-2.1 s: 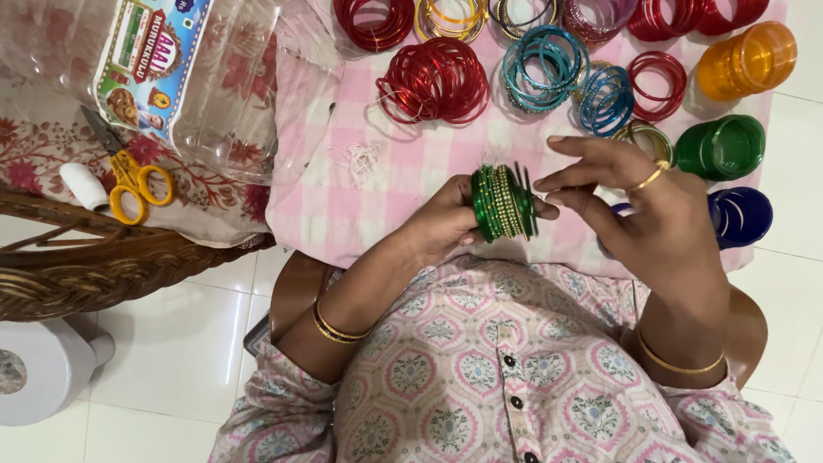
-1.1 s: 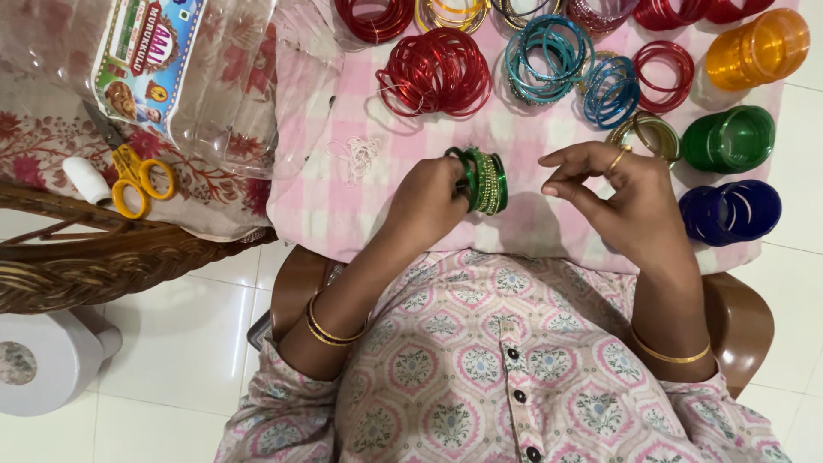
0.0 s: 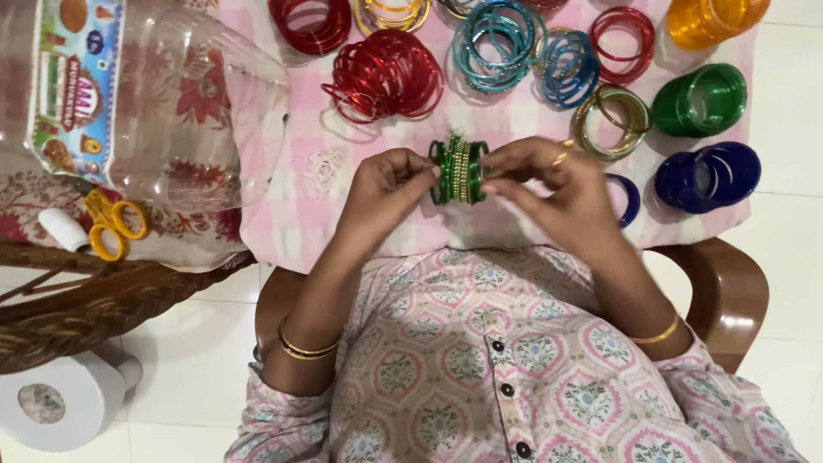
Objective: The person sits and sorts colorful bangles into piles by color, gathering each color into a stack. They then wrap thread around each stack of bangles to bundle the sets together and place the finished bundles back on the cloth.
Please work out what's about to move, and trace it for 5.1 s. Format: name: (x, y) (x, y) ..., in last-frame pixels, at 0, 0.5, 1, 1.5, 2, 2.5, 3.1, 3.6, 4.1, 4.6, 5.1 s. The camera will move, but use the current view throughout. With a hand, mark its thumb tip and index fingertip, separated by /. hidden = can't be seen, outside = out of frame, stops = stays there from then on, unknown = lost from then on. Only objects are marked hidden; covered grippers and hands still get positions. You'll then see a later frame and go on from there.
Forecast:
green and gold bangle stack: (458, 172) (449, 174) (452, 167) (444, 180) (449, 178) (461, 218) (454, 197) (451, 186) (453, 189) (454, 185) (453, 180)
white thread piece: hidden (483, 207) (482, 207) (482, 207) (475, 188) (467, 178) (459, 177) (451, 177) (456, 171) (466, 168) (475, 166)
left hand: (432, 175)/(435, 173) (427, 171)/(428, 175) (431, 168)/(432, 170) (421, 172)/(409, 173) (423, 155)/(424, 169) (459, 186)/(466, 192) (450, 188)/(452, 186) (438, 186)/(439, 175) (447, 187)/(452, 181) (449, 191)/(452, 187) (441, 185)/(444, 179)
right hand: (494, 185)/(492, 160) (491, 186)/(492, 161) (514, 180)/(514, 154) (494, 210)/(487, 191) (497, 202)/(488, 172) (482, 175)/(487, 169) (477, 181)/(469, 177) (471, 171)/(464, 165) (468, 175)/(466, 161) (469, 199)/(472, 183) (504, 162)/(510, 150)

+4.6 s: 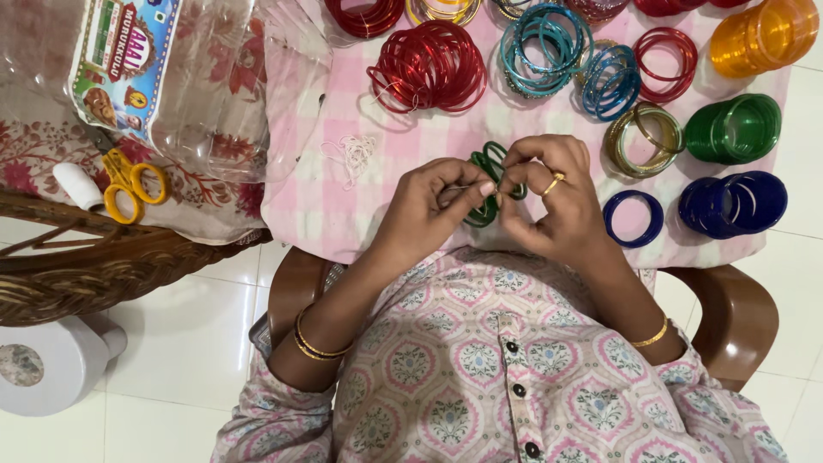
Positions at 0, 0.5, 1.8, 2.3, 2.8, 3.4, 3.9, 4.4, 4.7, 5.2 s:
white thread piece: (503, 170) (513, 169) hidden (501, 191) (501, 186) (498, 177) (495, 178) (499, 179) stops
left hand: (483, 191)/(485, 187) (475, 184)/(478, 179) (478, 188)/(485, 190) (495, 203)/(498, 196) (488, 189)/(497, 180) (486, 179)/(484, 168) (484, 181)/(490, 175) (488, 184)/(493, 178) stops
right hand: (503, 201)/(509, 185) (543, 168)/(551, 157) (507, 228)/(502, 211) (514, 185)/(518, 175) (516, 189)/(514, 176) (506, 181)/(508, 173) (505, 182)/(511, 167) (503, 183)/(513, 177) (515, 188)/(520, 178) (511, 190)/(521, 181)

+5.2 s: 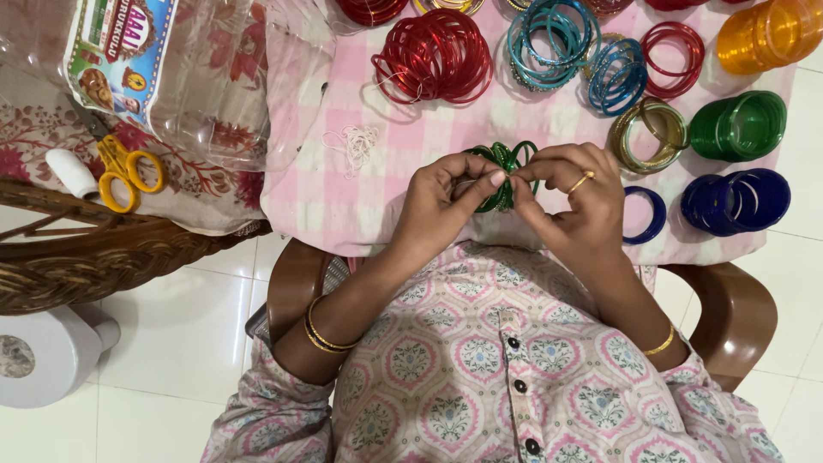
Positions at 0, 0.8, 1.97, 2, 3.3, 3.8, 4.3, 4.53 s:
green and gold bangle stack: (500, 179) (504, 178) (564, 179) (564, 180) (553, 179) stops
left hand: (495, 179)/(497, 174) (493, 179)/(492, 174) (378, 106)/(369, 84) (378, 106)/(369, 84) (327, 146)/(337, 128) (328, 150)/(327, 136) (296, 106)/(296, 97) (295, 104)/(291, 95)
right hand: (515, 185)/(525, 176) (521, 193)/(546, 150) (552, 235)/(519, 181) (551, 238)/(519, 183) (492, 203)/(478, 188) (359, 166)/(329, 97) (375, 162)/(368, 146) (386, 164)/(373, 143)

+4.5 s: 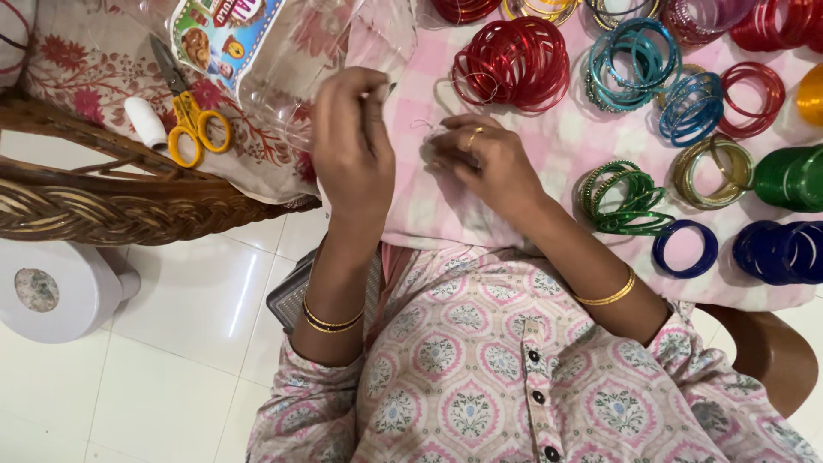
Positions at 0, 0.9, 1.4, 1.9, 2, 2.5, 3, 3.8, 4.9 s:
teal bangle stack: (633, 66) (633, 66) (633, 66) (633, 66) (633, 66) (633, 66) (633, 66) (634, 90) (522, 177)
white thread piece: (428, 132) (515, 167) (591, 180) (547, 215) (573, 208) (561, 202) (531, 193) hidden hidden
left hand: (380, 89)/(381, 80) (467, 146)/(472, 133) (461, 198)/(466, 192) (563, 188)/(578, 212) (561, 208)/(570, 213) (535, 201)/(537, 197) (526, 193)/(520, 192) (525, 181)/(522, 181) (535, 177)/(548, 187)
right hand: (443, 160)/(435, 138) (530, 149)/(528, 145) (608, 169)/(608, 166) (585, 214)/(579, 201) (591, 212)/(584, 202) (589, 212)/(588, 204) (613, 149)/(654, 97) (612, 123)/(653, 49) (562, 205)/(564, 156)

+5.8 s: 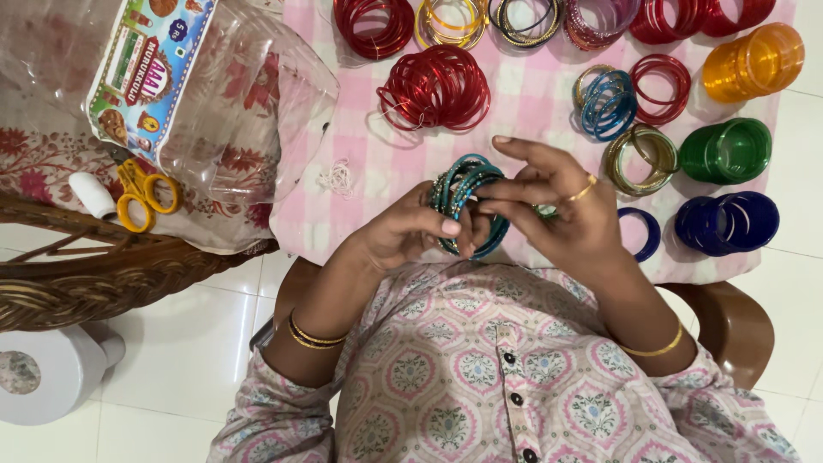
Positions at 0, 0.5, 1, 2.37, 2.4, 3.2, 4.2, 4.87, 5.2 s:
teal bangle stack: (469, 206) (472, 218) (468, 208) (463, 181) (465, 181) (458, 191) (469, 192) (463, 192) (464, 182)
white thread piece: hidden (375, 257) (374, 258) hidden hidden hidden (499, 207) (461, 182) (441, 169)
left hand: (447, 228)/(463, 242) (449, 229)/(475, 237) (457, 214)/(478, 223) (468, 196)/(450, 207) (468, 196)/(449, 204) (436, 186)/(429, 177) (448, 172)/(443, 172) (441, 159)/(439, 163) (432, 171)/(427, 176)
right hand: (493, 205)/(512, 148) (486, 199)/(512, 134) (492, 210)/(504, 156) (503, 210)/(498, 191) (503, 210)/(498, 192) (499, 212)/(492, 200) (516, 221)/(511, 209) (501, 212)/(499, 199) (520, 203)/(516, 193)

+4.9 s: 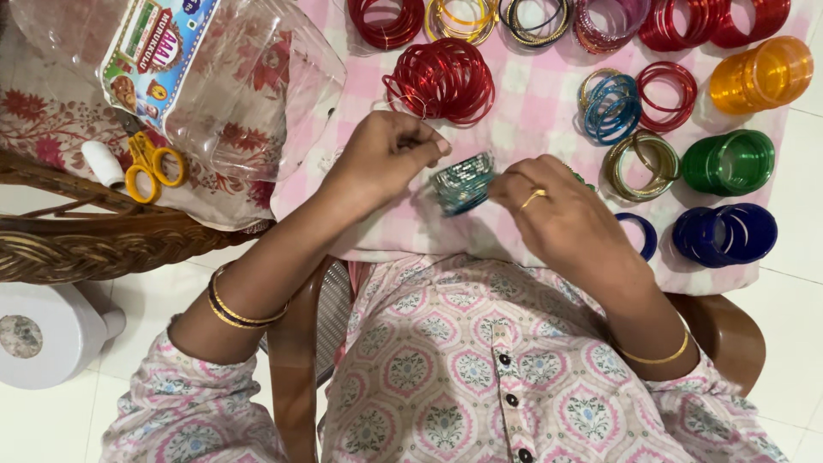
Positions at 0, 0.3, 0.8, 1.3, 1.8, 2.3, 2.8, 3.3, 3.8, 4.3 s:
teal bangle stack: (463, 183) (465, 173) (472, 185) (464, 202) (470, 190) (477, 187) (472, 178) (473, 176) (467, 177) (480, 209)
white thread piece: (462, 174) (443, 159) (464, 174) (486, 190) (480, 172) (482, 176) (479, 172) (493, 177) (493, 190) (481, 192)
left hand: (444, 150)/(442, 155) (435, 162)/(429, 168) (464, 186)/(470, 183) (470, 189)/(464, 182) (473, 177)/(466, 173) (473, 177)/(467, 170) (472, 172)/(475, 174) (467, 173)/(463, 175) (459, 171)/(454, 178) (477, 203)/(483, 199)
right hand: (500, 203)/(499, 190) (519, 196)/(515, 184) (488, 194)/(483, 184) (495, 178)/(497, 168) (490, 182)/(490, 170) (497, 179)/(493, 168) (484, 183)/(498, 174) (517, 183)/(523, 180) (520, 195)/(522, 188) (490, 188)/(491, 179)

